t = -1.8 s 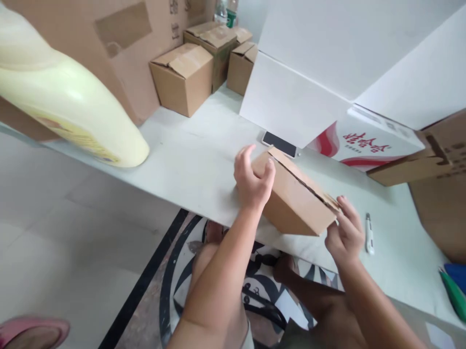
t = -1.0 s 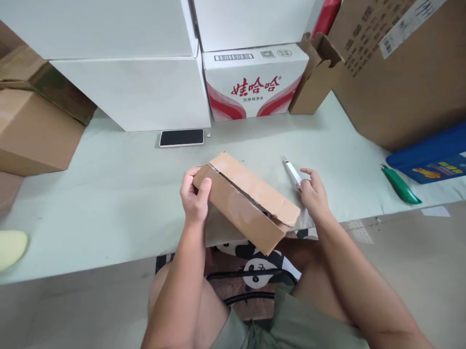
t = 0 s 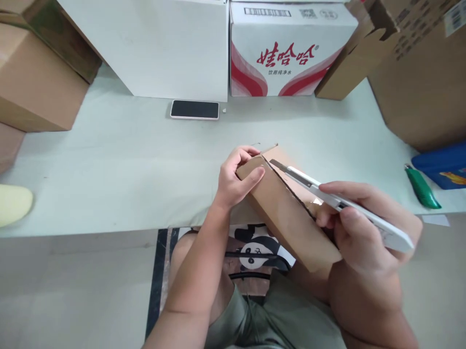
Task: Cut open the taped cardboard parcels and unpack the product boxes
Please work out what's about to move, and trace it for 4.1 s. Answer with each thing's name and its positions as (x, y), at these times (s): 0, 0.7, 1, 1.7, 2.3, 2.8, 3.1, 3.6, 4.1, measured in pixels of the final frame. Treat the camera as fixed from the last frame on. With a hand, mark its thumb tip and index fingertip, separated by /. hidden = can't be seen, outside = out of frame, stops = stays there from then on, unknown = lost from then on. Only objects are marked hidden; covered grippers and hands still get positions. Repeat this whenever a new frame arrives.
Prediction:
narrow brown cardboard parcel: (291, 211) (288, 208) (293, 206) (278, 157) (296, 163) (302, 163) (306, 169) (322, 176) (316, 174)
white utility knife: (342, 206) (328, 200) hidden hidden hidden hidden hidden hidden hidden
left hand: (266, 167)/(249, 171) (269, 167)/(251, 169) (264, 162)/(247, 167) (266, 159)/(240, 143) (267, 176)/(241, 187) (255, 176)/(255, 171) (227, 168)/(231, 176) (291, 179)/(284, 161) (287, 186)/(315, 150)

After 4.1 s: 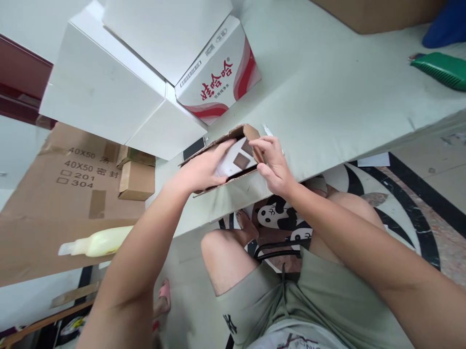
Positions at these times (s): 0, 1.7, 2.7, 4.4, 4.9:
narrow brown cardboard parcel: (232, 160) (244, 110) (268, 113) (268, 113) (257, 106)
white Super Meal product box: (234, 159) (174, 198) (177, 115) (243, 53) (243, 53)
left hand: (227, 174)/(237, 140) (177, 216)/(140, 202) (141, 162)/(139, 142) (198, 164)/(201, 165) (195, 173)/(198, 174)
right hand: (256, 165)/(248, 147) (251, 150)/(271, 108) (167, 139)/(183, 128) (248, 54)/(255, 64) unknown

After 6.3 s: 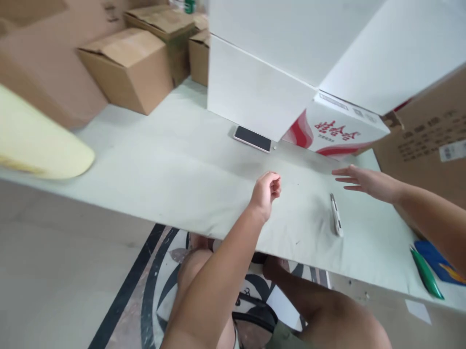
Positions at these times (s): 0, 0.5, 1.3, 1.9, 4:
white utility knife: (336, 215) (336, 215) (336, 215) (336, 215) (427, 271)
brown cardboard parcel with clear tape: (129, 70) (129, 70) (211, 131) (267, 177) (329, 233)
left hand: (278, 175)/(277, 180) (205, 164)/(204, 169) (173, 158)/(176, 157) (288, 168)/(285, 152) (333, 215)/(335, 204)
right hand: (344, 166)/(331, 174) (154, 112)/(149, 100) (233, 166)/(223, 142) (331, 224)/(331, 213) (423, 277)/(385, 257)

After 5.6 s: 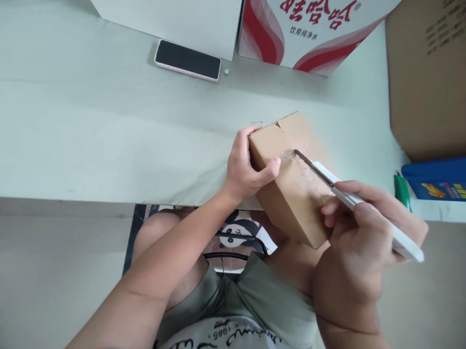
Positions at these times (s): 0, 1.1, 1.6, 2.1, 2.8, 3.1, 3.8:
white utility knife: (360, 207) (357, 192) (387, 232) (426, 232) (321, 155) stops
brown cardboard parcel with clear tape: (293, 177) (294, 176) (295, 178) (302, 176) (286, 172) (302, 179) (321, 196)
left hand: (278, 162)/(262, 131) (277, 160)/(261, 128) (275, 159)/(262, 127) (277, 157)/(265, 128) (265, 146)/(257, 118) (223, 138)/(230, 150) (327, 187)/(307, 176)
right hand: (345, 205)/(330, 191) (350, 187)/(327, 179) (379, 219)/(350, 206) (365, 218)/(358, 196) (370, 207)/(359, 173) (353, 180)/(349, 183) (343, 175)/(356, 193)

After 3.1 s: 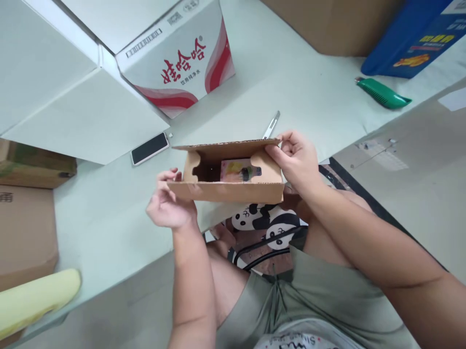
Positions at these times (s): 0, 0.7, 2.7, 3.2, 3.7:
brown cardboard parcel with clear tape: (227, 174) (235, 178) (231, 174) (225, 168) (229, 132)
pink product box: (239, 172) (239, 172) hidden hidden (88, 73)
left hand: (154, 194)/(173, 192) (213, 180)/(220, 173) unknown
right hand: (263, 147)/(272, 147) (259, 147)/(278, 152) (268, 201)/(258, 168) (250, 197)/(242, 146) (247, 167)/(253, 121)

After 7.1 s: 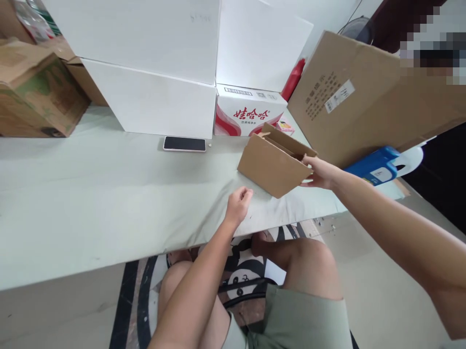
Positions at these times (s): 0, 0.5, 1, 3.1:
brown cardboard parcel with clear tape: (277, 161) (288, 152) hidden hidden
left hand: (251, 190)/(248, 200) (249, 188)/(246, 198) (252, 187)/(247, 198) (173, 185)/(174, 201)
right hand: (296, 165)/(298, 162) (327, 175)/(320, 171) unknown

